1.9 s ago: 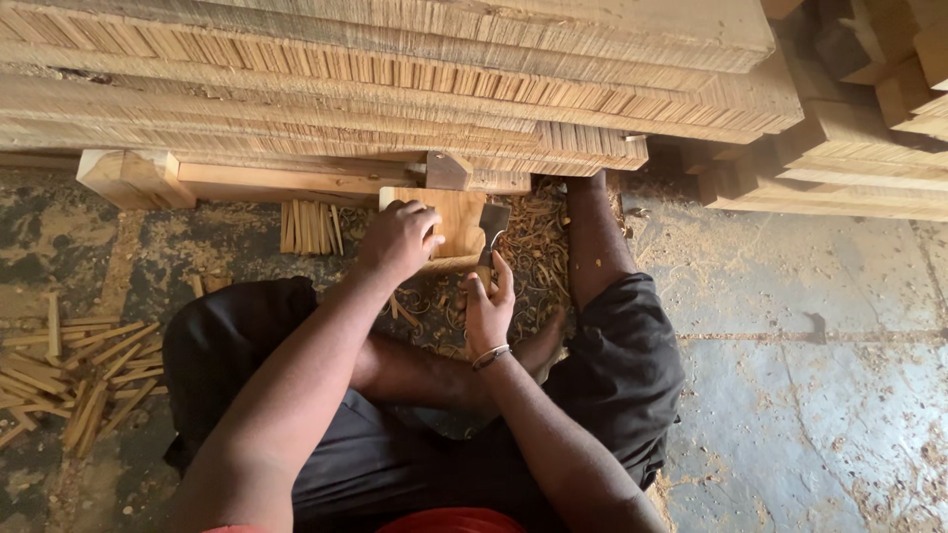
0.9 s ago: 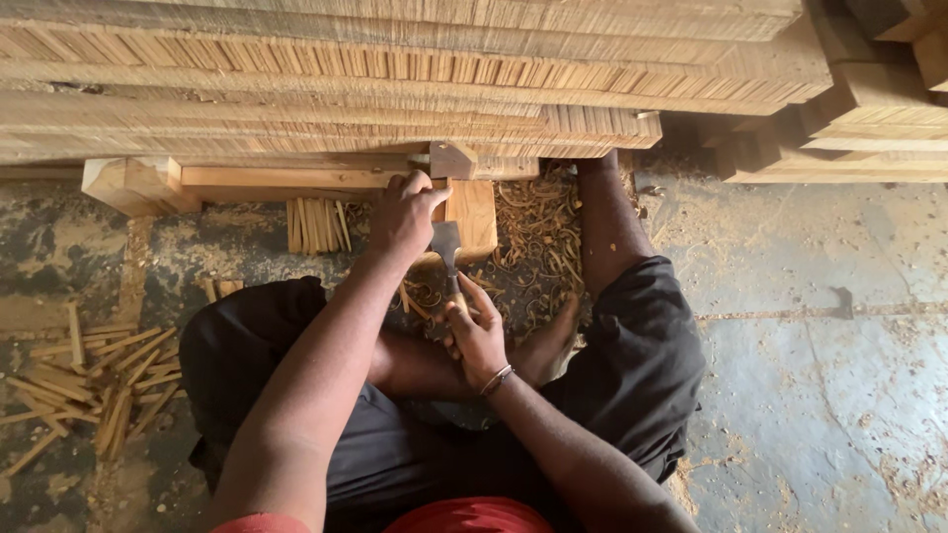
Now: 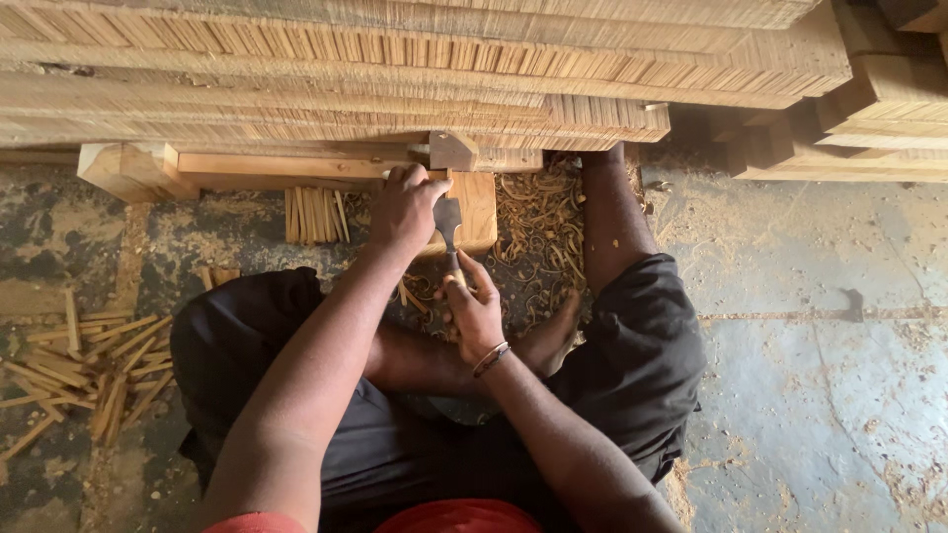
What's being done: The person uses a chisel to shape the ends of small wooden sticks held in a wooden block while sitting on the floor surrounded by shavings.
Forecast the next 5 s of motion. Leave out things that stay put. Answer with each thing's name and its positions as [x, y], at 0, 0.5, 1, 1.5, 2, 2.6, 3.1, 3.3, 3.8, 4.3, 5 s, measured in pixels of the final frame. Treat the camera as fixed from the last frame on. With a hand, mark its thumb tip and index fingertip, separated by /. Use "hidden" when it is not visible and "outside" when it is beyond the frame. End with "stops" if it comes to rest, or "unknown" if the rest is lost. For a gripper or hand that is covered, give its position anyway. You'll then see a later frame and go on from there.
wide-blade chisel with wooden handle: [452, 252] [449, 241] [452, 219] [555, 215] [508, 229] [464, 243] [473, 243] [470, 244] [465, 240] [453, 235] [468, 242]
small thin wooden stick: [449, 182] [449, 179] [451, 188] [454, 197] [468, 199] [469, 196] [302, 220] [297, 199] hidden hidden hidden
left hand: [431, 191]/[442, 182] [439, 197]/[444, 185] [436, 198]/[445, 186] [438, 183]/[426, 180] [453, 195]/[453, 194] [464, 185]/[470, 165] [292, 198]/[289, 207] [284, 194]/[275, 191] [316, 214]/[312, 202] [324, 196]/[298, 199] [90, 354]/[95, 348]
right hand: [446, 280]/[457, 250] [443, 265]/[456, 238] [446, 243]/[457, 215] [530, 244]/[553, 215] [497, 248]/[509, 222] [459, 260]/[475, 225] [476, 262]/[479, 237] [474, 260]/[477, 237] [469, 260]/[473, 235] [465, 259]/[465, 236] [474, 261]/[478, 237]

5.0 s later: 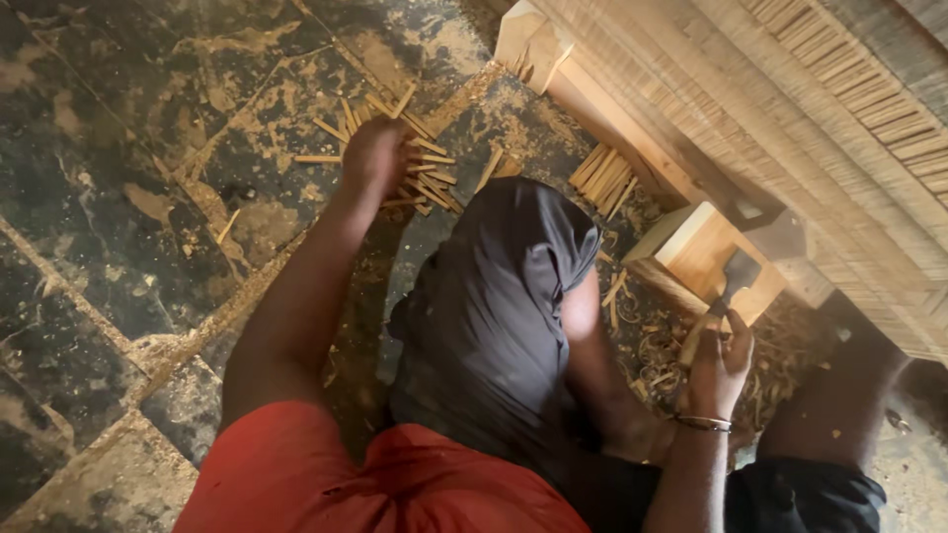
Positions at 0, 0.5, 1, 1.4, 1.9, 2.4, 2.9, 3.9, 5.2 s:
wide-blade chisel with wooden handle: [718, 305] [718, 303] [717, 306] [724, 306] [734, 316] [742, 320] [749, 323] stops
small thin wooden stick: hidden hidden [502, 113] [689, 153] [712, 203] [728, 239] [716, 237] [727, 252] [736, 257]
left hand: [402, 134]/[406, 132] [439, 135]/[442, 135] [506, 95]/[508, 95] [690, 120]/[692, 123] [865, 277]/[904, 265] [696, 256]/[694, 254] [692, 239]/[696, 235] [708, 266]/[707, 254] [729, 283]/[725, 274]
right hand: [711, 324]/[727, 309] [705, 328]/[719, 310] [703, 327]/[714, 308] [712, 332]/[726, 313] [736, 341]/[727, 321] [740, 349]/[738, 329] [746, 349]/[744, 332] stops

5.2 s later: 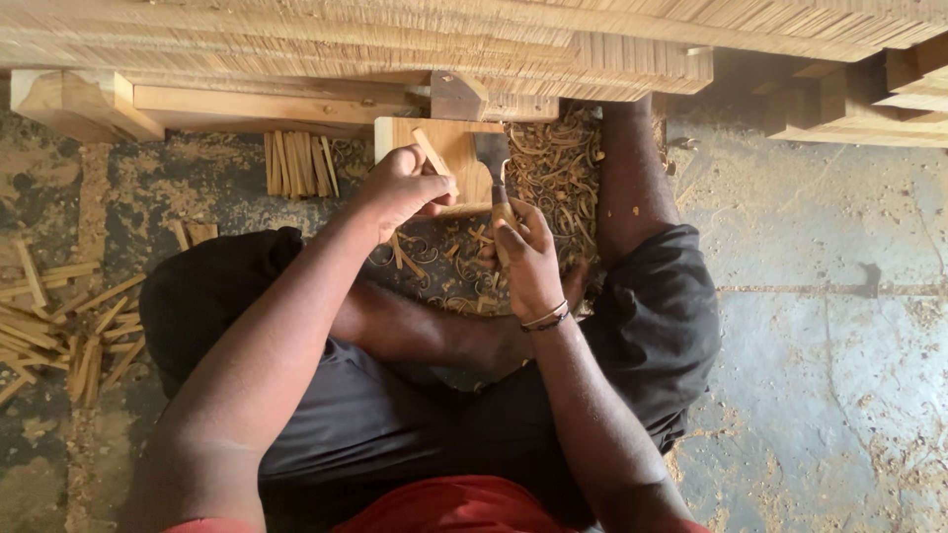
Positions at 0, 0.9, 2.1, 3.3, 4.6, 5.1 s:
wide-blade chisel with wooden handle: [499, 194] [497, 195] [501, 198] [473, 249] [465, 226] [469, 216]
left hand: [450, 180]/[445, 172] [460, 176]/[451, 172] [444, 196]/[439, 181] [520, 262]/[503, 263] [522, 230]/[504, 236] [522, 212]/[515, 213]
right hand: [500, 224]/[503, 203] [496, 224]/[501, 203] [498, 228]/[501, 204] [460, 297]/[468, 276] [459, 268]/[462, 265] [460, 254]/[460, 243]

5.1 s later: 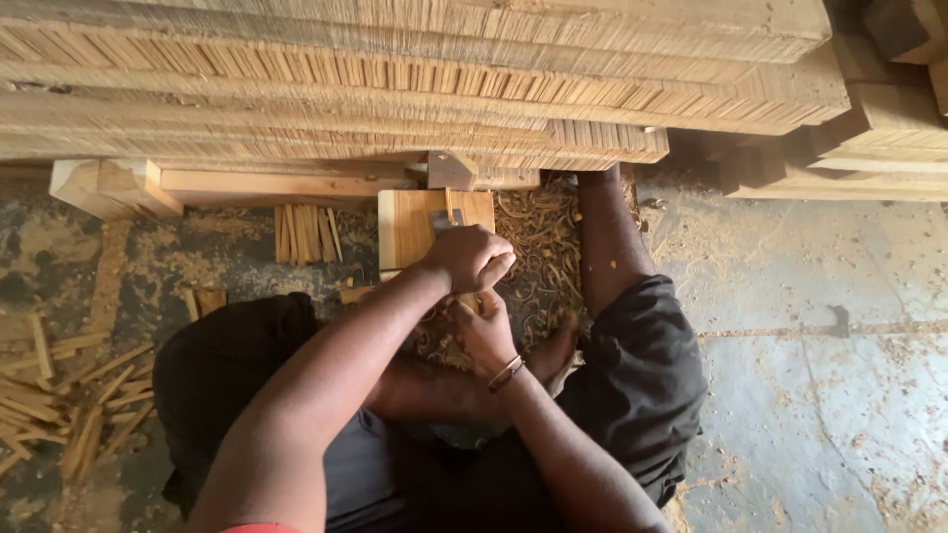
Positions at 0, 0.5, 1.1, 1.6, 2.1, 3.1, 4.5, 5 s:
wide-blade chisel with wooden handle: [461, 266] [457, 242] [466, 227] [487, 227] [505, 240] [483, 268] [460, 232] [482, 248]
left hand: [509, 262]/[502, 263] [504, 242]/[492, 245] [514, 222]/[504, 222] [439, 202]/[436, 202] [450, 242]/[448, 221] [461, 232]/[458, 222] [483, 189]/[479, 199] [434, 227]/[436, 227]
right hand: [454, 302]/[453, 292] [448, 281]/[450, 277] [448, 263]/[451, 263] [481, 268]/[500, 218] [486, 270]/[513, 232] [465, 302]/[489, 259] [451, 267]/[463, 233] [471, 283]/[492, 240]

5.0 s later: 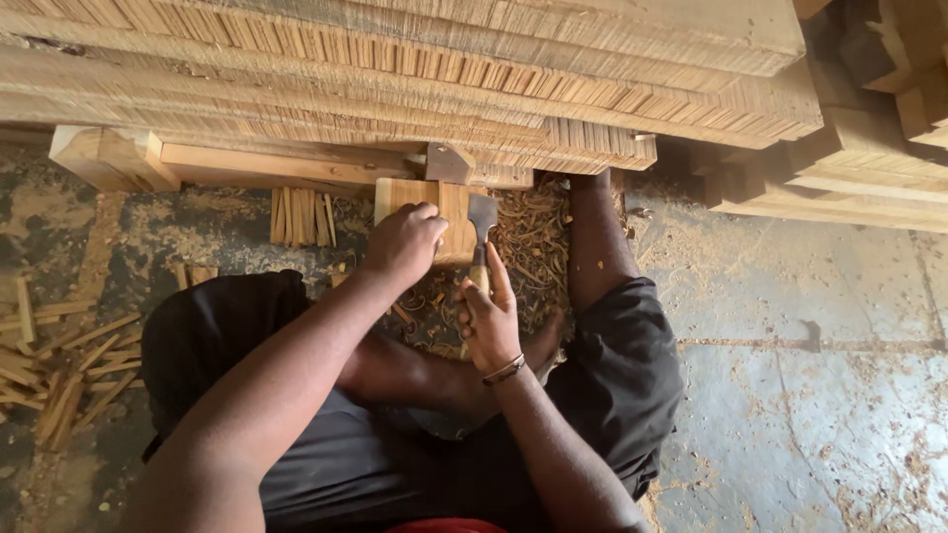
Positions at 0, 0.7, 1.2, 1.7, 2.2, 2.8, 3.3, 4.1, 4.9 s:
wide-blade chisel with wooden handle: [480, 253] [475, 273] [463, 300] [460, 290] [457, 285] [458, 239] [478, 223] [485, 258] [464, 289]
small thin wooden stick: [440, 204] [454, 207] [458, 189] [458, 189] [458, 189] [458, 189] [453, 195] stops
left hand: [434, 231]/[436, 230] [447, 227]/[445, 221] [515, 309]/[502, 312] [513, 291]/[499, 298] [512, 289]/[501, 292] [507, 234]/[498, 238] [480, 203]/[475, 209] [438, 228]/[442, 218] [510, 299]/[494, 303]
right hand: [467, 287]/[490, 246] [462, 307]/[485, 264] [449, 339]/[454, 329] [449, 328]/[452, 321] [448, 327]/[450, 319] [446, 270]/[448, 266] [468, 257]/[481, 224] [470, 288]/[492, 248] [452, 329]/[459, 317]

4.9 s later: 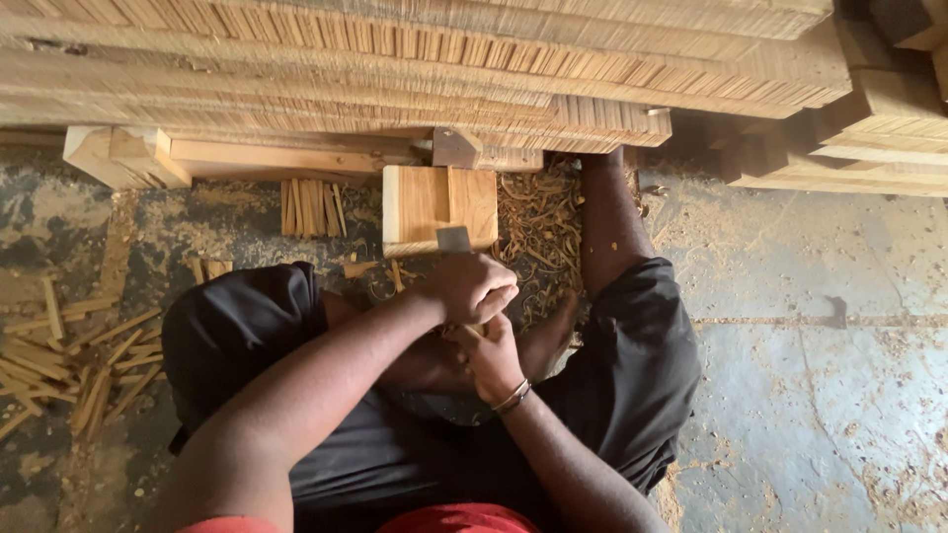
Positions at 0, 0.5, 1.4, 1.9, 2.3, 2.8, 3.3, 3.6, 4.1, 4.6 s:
wide-blade chisel with wooden handle: [465, 284] [459, 265] [519, 204] [512, 236] [490, 247] [486, 250] [457, 275] [454, 241] [451, 217] [493, 236]
left hand: [512, 293]/[496, 298] [509, 266]/[501, 272] [475, 182]/[474, 186] [450, 222]/[450, 212] [440, 215]/[438, 212] [449, 216]/[448, 208] [510, 272]/[496, 275] [506, 237]/[488, 250] [489, 182]/[480, 194] [438, 217]/[442, 215]
right hand: [455, 325]/[461, 313] [454, 307]/[456, 297] [493, 244]/[523, 203] [494, 268]/[521, 231] [476, 281]/[499, 241] [473, 292]/[494, 246] [447, 314]/[451, 306] [445, 281]/[446, 279] [438, 248]/[443, 226] [478, 266]/[502, 227]

